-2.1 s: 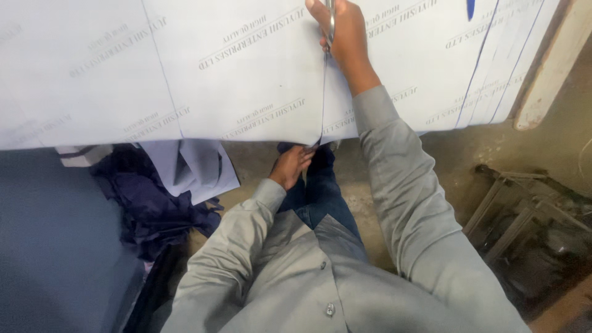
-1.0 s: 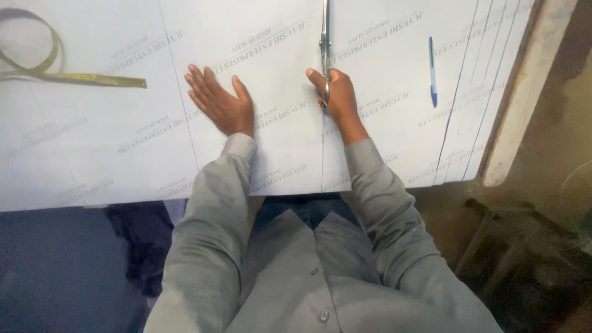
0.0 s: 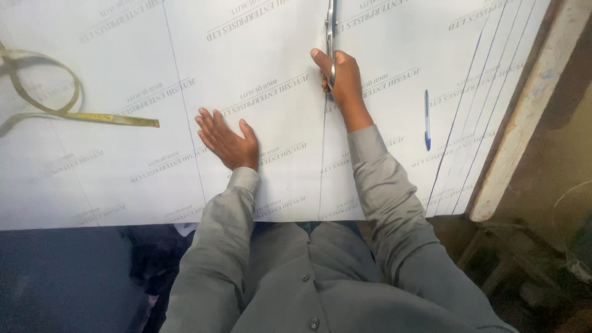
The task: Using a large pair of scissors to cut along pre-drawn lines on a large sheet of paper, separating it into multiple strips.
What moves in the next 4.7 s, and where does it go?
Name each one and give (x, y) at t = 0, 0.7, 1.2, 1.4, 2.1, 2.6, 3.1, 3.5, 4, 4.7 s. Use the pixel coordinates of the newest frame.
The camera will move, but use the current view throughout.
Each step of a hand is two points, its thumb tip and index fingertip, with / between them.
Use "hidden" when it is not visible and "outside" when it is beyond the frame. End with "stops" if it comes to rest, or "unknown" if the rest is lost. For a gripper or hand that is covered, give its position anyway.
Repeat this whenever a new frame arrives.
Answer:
large metal scissors: (330, 30) outside outside outside outside (311, 140) (322, 235) (286, 226) (291, 246) (265, 251)
yellow measuring tape: (54, 104) (54, 104) (54, 104) (54, 104) (54, 104) (54, 104) (54, 132) hidden hidden hidden
left hand: (241, 126)/(216, 116) (242, 127)/(216, 116) (242, 128)/(216, 116) (242, 128)/(216, 116) (245, 125)/(217, 113) (250, 123)/(217, 113) (121, 136)/(93, 125) (210, 214)/(214, 211) (237, 184)/(242, 188) (234, 207)/(246, 208)
right hand: (313, 55)/(334, 75) outside/(342, 17) outside/(338, 11) outside/(334, 1) (319, 14)/(336, 30) (301, 170)/(310, 183) (302, 261)/(307, 263) (276, 257)/(283, 258) (285, 279)/(290, 282) (264, 283)/(266, 282)

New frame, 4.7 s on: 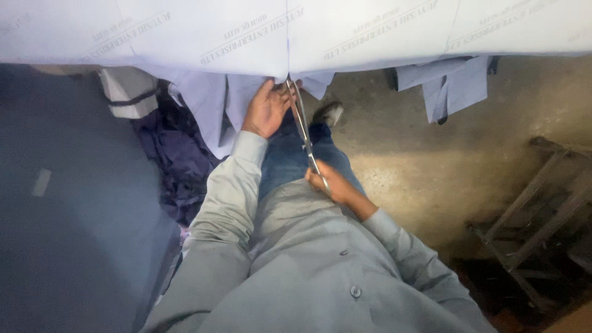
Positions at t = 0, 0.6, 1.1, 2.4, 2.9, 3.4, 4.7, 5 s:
large metal scissors: (307, 144) (292, 105) (296, 107) (301, 35) outside outside outside outside
left hand: (273, 82)/(288, 83) (275, 90)/(297, 90) (278, 93)/(300, 94) (286, 99)/(290, 104) (285, 103)/(302, 92) (286, 107)/(302, 97) (291, 93)/(293, 98) (259, 4)/(262, 12)
right hand: (308, 180)/(308, 180) (279, 139)/(287, 143) (282, 139)/(292, 146) (285, 67)/(301, 89) (280, 28)/(299, 56) outside/(303, 4) outside outside

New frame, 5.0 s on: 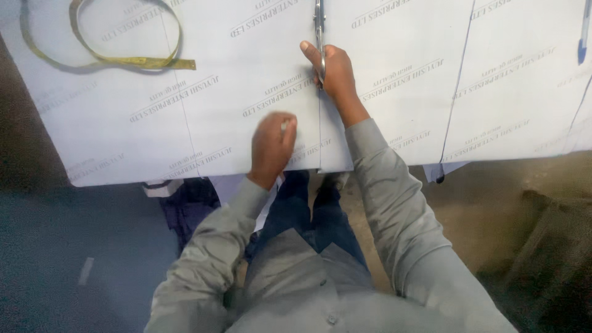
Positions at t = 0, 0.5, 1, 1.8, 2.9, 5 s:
large metal scissors: (319, 26) (327, 33) (325, 8) outside outside (260, 210)
left hand: (294, 126)/(295, 129) (305, 95)/(290, 73) (303, 90)/(288, 69) (304, 93)/(289, 71) (305, 93)/(290, 71) (41, 167)/(32, 169)
right hand: (303, 45)/(325, 69) (308, 51)/(328, 76) (306, 38)/(330, 60) outside/(330, 0) outside (249, 238)/(261, 242)

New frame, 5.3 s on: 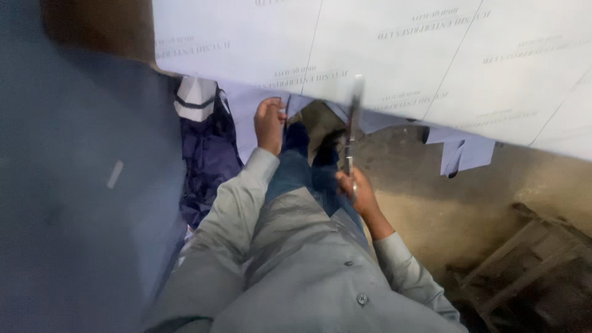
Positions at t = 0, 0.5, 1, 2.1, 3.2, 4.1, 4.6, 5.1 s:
large metal scissors: (351, 148) (319, 179) (307, 171) (297, 133) (303, 80) (305, 56) (306, 27) outside
left hand: (276, 103)/(278, 102) (286, 100)/(294, 108) (293, 139)/(305, 143) (289, 125)/(300, 128) (282, 115)/(284, 120) unknown
right hand: (339, 178)/(341, 184) (318, 213)/(318, 212) (300, 201)/(300, 200) (282, 157)/(288, 166) (287, 103)/(296, 119) (287, 82)/(299, 99) (288, 52)/(299, 76) (288, 14)/(306, 43)

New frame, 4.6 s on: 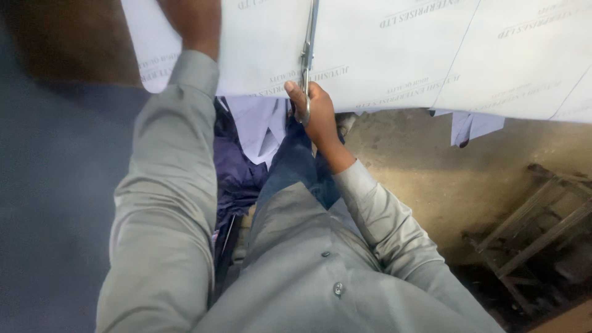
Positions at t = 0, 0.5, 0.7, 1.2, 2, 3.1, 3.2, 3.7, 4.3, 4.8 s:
large metal scissors: (306, 58) (305, 11) outside outside outside outside outside outside outside outside
right hand: (289, 89)/(303, 111) (285, 48)/(307, 74) (282, 22)/(304, 54) outside outside outside outside outside outside outside

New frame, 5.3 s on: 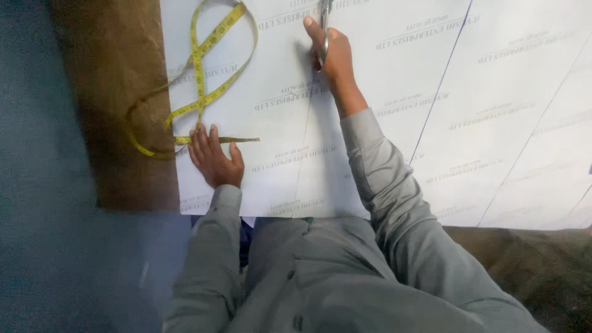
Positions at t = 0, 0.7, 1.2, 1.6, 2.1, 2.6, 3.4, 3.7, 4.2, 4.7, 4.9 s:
large metal scissors: (325, 19) (335, 8) (335, 12) outside (333, 14) (335, 156) (430, 191) (445, 200) (519, 273) outside outside
yellow measuring tape: (196, 93) (196, 93) (196, 93) (196, 93) (196, 93) (196, 93) (234, 164) (290, 192) (414, 226) (497, 273) (436, 300)
left hand: (233, 149)/(214, 131) (235, 154)/(217, 138) (236, 160)/(219, 145) (236, 146)/(219, 130) (238, 140)/(220, 125) (242, 150)/(226, 139) (298, 209)/(295, 211) (359, 254)/(356, 251) (483, 312)/(476, 309) outside outside
right hand: (307, 23)/(317, 72) outside/(332, 37) (320, 7)/(328, 27) outside (314, 14)/(329, 39) (324, 185)/(339, 190) (402, 201)/(435, 206) (418, 211)/(448, 217) (499, 296)/(499, 283) outside outside

